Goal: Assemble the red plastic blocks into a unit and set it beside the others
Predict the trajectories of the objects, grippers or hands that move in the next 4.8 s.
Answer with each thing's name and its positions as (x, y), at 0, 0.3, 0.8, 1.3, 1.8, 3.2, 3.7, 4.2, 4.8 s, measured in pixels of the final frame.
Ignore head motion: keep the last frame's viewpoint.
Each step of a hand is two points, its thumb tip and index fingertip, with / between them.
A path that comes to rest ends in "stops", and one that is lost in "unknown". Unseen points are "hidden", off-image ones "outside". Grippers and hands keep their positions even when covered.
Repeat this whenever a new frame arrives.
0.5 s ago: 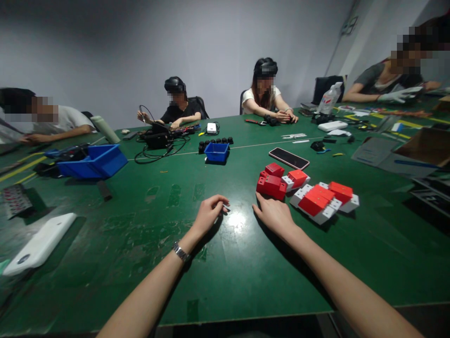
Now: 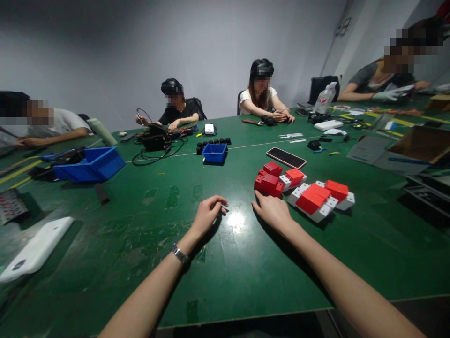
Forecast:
right hand: (255, 201)/(257, 193) (255, 201)/(257, 189) (255, 201)/(258, 189) (257, 205)/(262, 194) (260, 204)/(267, 202) (262, 203)/(265, 204) (296, 159)/(296, 159) (283, 164)/(290, 157) (281, 164)/(288, 154)

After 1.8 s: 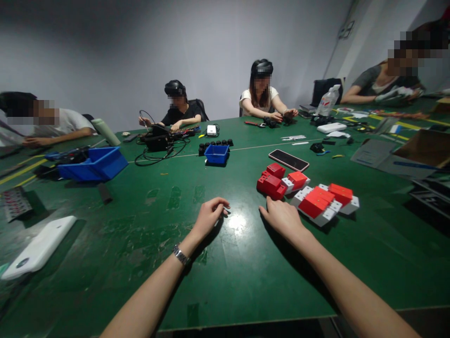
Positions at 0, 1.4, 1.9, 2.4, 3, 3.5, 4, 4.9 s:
right hand: (262, 206)/(269, 204) (265, 206)/(267, 207) (299, 161)/(299, 161) (286, 167)/(293, 159) (283, 166)/(291, 157) (279, 169)/(291, 163) (294, 165)/(293, 163) (295, 171)/(292, 161)

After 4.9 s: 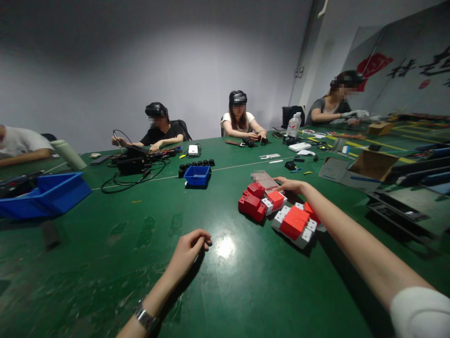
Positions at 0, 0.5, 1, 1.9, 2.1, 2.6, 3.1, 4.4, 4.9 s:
smartphone in pink case: (266, 181) (267, 182) (266, 182) (266, 182) (266, 182) (266, 181) (267, 180) (249, 168) (261, 193)

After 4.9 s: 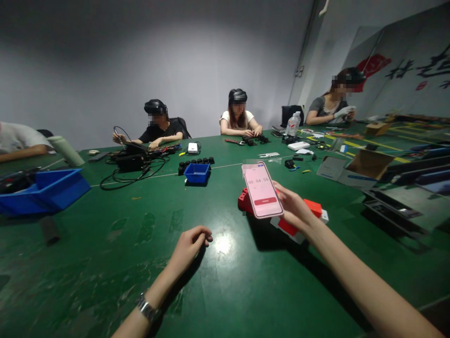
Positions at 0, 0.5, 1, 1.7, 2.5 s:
smartphone in pink case: (262, 190) (249, 220) stops
right hand: (273, 183)/(267, 177) (256, 228)/(249, 206) stops

